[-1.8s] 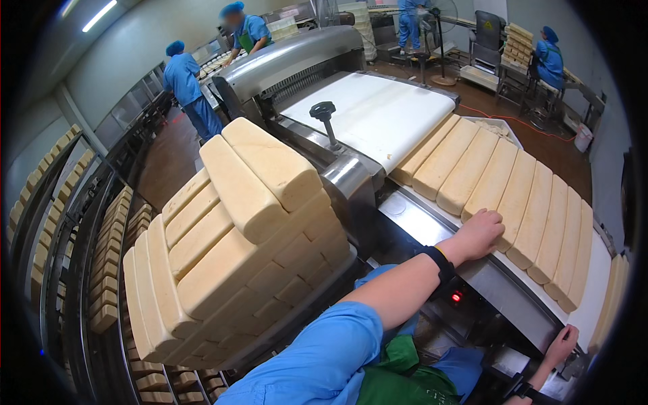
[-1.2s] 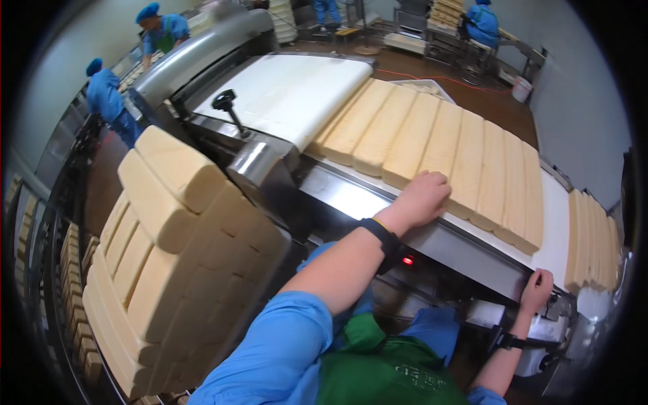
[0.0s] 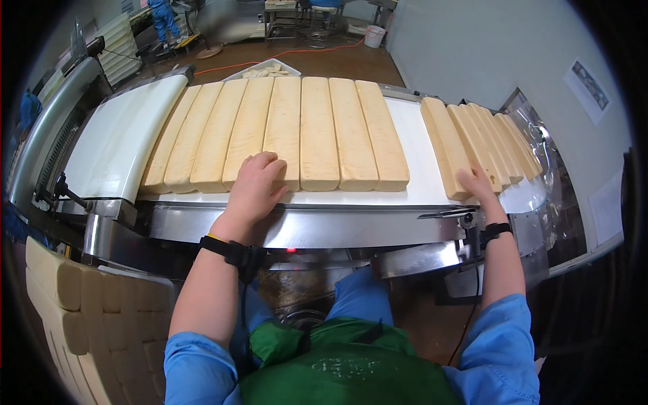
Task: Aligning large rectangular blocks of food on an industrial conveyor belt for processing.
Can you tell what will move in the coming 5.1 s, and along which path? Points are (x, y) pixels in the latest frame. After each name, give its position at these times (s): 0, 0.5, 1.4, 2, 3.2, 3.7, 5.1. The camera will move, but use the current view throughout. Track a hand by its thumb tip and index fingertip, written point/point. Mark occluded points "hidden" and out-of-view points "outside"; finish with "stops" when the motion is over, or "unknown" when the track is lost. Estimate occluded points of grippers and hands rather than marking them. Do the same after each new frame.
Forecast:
long pale bread loaf: (446, 147) (406, 135) stops
long pale bread loaf: (474, 147) (474, 147) (463, 151) (461, 151) (458, 150) (456, 150) (418, 137)
long pale bread loaf: (503, 144) (503, 144) (503, 144) (503, 144) (503, 144) (503, 144) (482, 148)
left hand: (281, 188)/(283, 163) (282, 187)/(285, 161) (280, 186)/(281, 159) (281, 186)/(279, 157) (282, 185)/(279, 155) (285, 186)/(281, 154) (300, 185)/(297, 155)
right hand: (459, 173)/(464, 161) (412, 170)/(415, 150) (484, 167)/(481, 168) (484, 182)/(483, 176) (480, 167)/(477, 167) (469, 167)/(471, 164) (479, 176)/(491, 164)

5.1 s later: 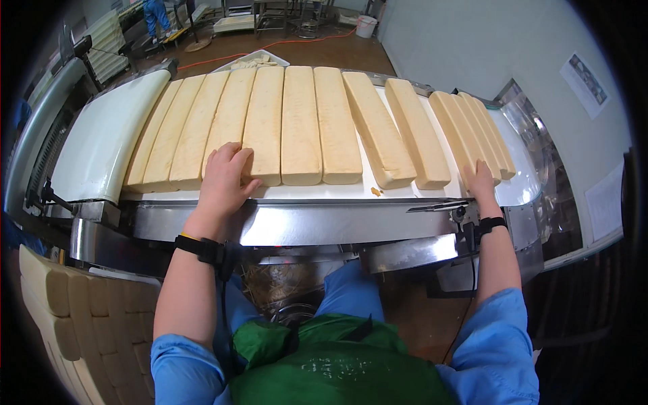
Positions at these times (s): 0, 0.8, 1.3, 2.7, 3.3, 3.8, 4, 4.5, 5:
long pale bread loaf: (454, 137) (451, 133) (449, 133) (392, 108) stops
long pale bread loaf: (472, 136) (472, 136) (472, 136) (456, 137) (421, 120) (399, 119) stops
long pale bread loaf: (484, 136) (484, 136) (484, 136) (484, 136) (484, 136) (470, 134) (468, 137) (431, 119) (406, 122)
long pale bread loaf: (495, 137) (495, 137) (495, 137) (495, 137) (495, 137) (495, 137) (495, 137) (495, 137) (477, 137)
left hand: (254, 182)/(249, 152) (256, 183)/(249, 149) (260, 182)/(255, 146) (332, 171)/(317, 148) (313, 176)/(315, 147) (307, 177)/(308, 146) (303, 177)/(304, 146) (294, 178)/(295, 145) (288, 180)/(288, 145)
right hand: (461, 167)/(475, 154) (482, 158)/(477, 168) (461, 167)/(468, 154) (467, 167)/(477, 162) (422, 159)/(429, 135) (469, 164)/(485, 158) (479, 159)/(479, 162) (437, 157)/(441, 141) (488, 170)/(499, 170)

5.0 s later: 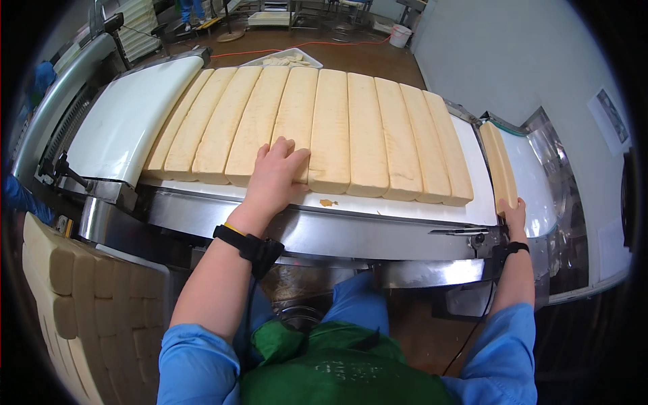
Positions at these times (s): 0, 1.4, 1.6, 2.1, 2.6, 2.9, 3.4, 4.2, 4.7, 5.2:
long pale bread loaf: (499, 167) (411, 198) stops
left hand: (303, 189)/(307, 154) (289, 185)/(284, 172) (282, 189)/(275, 178) (254, 196)/(250, 187) (231, 213)/(228, 212) (237, 224)/(232, 224) (234, 223)/(230, 221) (237, 223)/(233, 222) (235, 224)/(233, 222) (231, 224)/(233, 223)
right hand: (506, 199)/(517, 200) (349, 297)/(343, 291) (356, 299)/(352, 290) (351, 292)/(350, 282) (344, 286)/(341, 279) (310, 283)/(309, 280) (332, 288)/(331, 289) stops

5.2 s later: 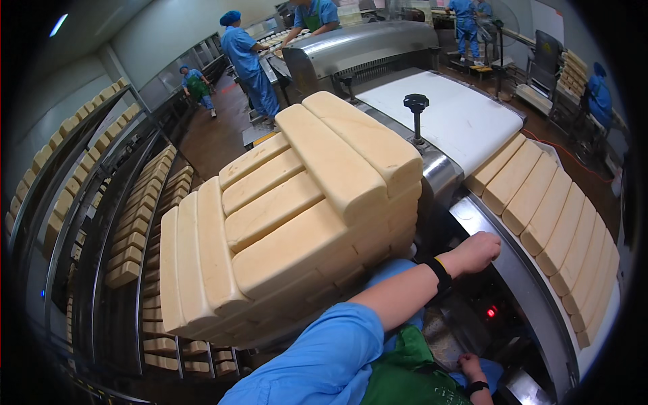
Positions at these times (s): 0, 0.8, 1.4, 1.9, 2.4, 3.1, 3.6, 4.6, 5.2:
left hand: (488, 257)/(491, 258) (486, 257)/(489, 257) (490, 249)/(490, 253) (491, 251)/(490, 253) (489, 251)/(491, 253) (488, 252)/(489, 254) (486, 252)/(487, 255) (484, 246)/(487, 247) (480, 242)/(480, 238)

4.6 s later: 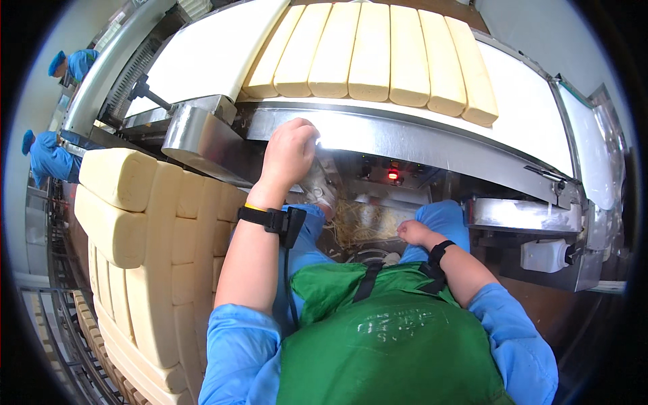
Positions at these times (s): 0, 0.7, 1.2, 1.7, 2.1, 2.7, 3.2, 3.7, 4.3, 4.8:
right hand: (398, 235)/(397, 232) (398, 235)/(397, 233) (399, 234)/(399, 231) (400, 213)/(398, 213) (423, 179)/(419, 180) (423, 171)/(416, 172) stops

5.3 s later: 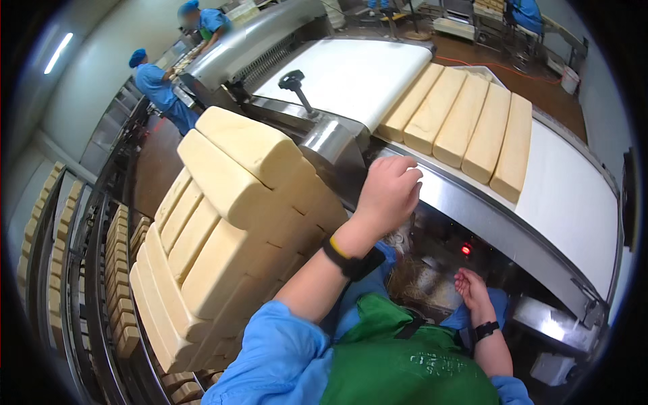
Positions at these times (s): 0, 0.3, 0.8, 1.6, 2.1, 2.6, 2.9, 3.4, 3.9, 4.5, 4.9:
long pale bread loaf: (220, 177) (220, 177) (196, 185) (427, 150) (564, 183) (523, 144) (539, 153) stops
long pale bread loaf: (247, 144) (247, 144) (247, 144) (247, 144) (247, 144) (232, 152) (231, 180) (376, 174) (561, 176) (525, 144) (531, 154)
long pale bread loaf: (218, 257) (218, 257) (218, 257) (218, 257) (218, 257) (218, 257) (218, 257) (218, 257) (218, 257) (247, 214) (293, 170)
left hand: (414, 185)/(416, 178) (283, 179)/(274, 160) (219, 204)/(197, 190) (396, 310)/(343, 166) (308, 151)/(292, 123) (279, 195)/(260, 174) (241, 206)/(215, 177) (352, 296)/(324, 175) (395, 252)/(400, 221) (248, 254)/(222, 221) (279, 265)/(212, 222)
right hand: (466, 269)/(461, 269) (455, 269)/(451, 269) (456, 269)/(451, 268) (438, 312)/(464, 210) (551, 215)/(563, 189) (498, 174)/(509, 152) (467, 198)/(477, 169) (438, 319)/(422, 212) (555, 208)/(567, 183) (505, 175)/(519, 155) (421, 266)/(423, 227)

